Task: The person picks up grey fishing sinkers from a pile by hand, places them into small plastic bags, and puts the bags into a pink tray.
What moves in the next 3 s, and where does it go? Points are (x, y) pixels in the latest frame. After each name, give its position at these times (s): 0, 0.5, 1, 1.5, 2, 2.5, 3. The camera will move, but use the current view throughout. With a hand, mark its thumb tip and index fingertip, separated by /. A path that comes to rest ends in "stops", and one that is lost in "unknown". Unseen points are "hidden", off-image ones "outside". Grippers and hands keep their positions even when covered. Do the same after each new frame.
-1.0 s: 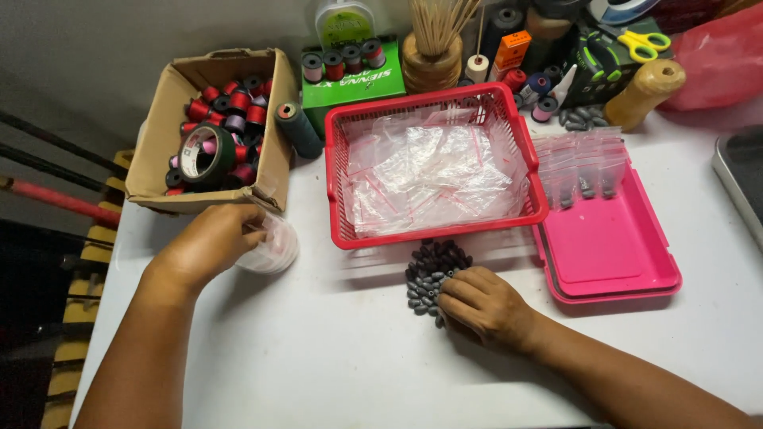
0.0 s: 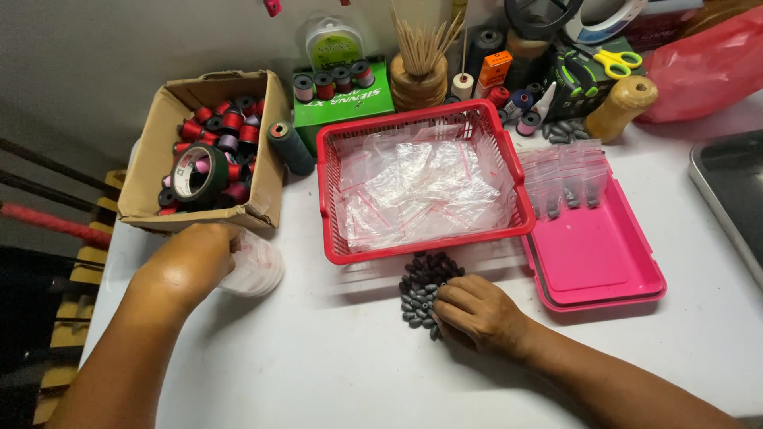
small clear plastic zip bag: hidden (216, 245) (360, 190) (421, 179) (449, 185) (452, 183) (446, 180)
left hand: (210, 265)/(226, 266) (181, 249)/(192, 249) (365, 203)/(351, 197) (432, 184)/(428, 155) (450, 181)/(442, 174) (449, 174)/(446, 176) (438, 170)/(447, 170)
right hand: (434, 311)/(436, 307) (437, 314)/(437, 306) (442, 274)/(442, 273) (437, 209)/(432, 211) (465, 166)/(455, 182) (470, 160)/(459, 176) (459, 174)/(458, 180)

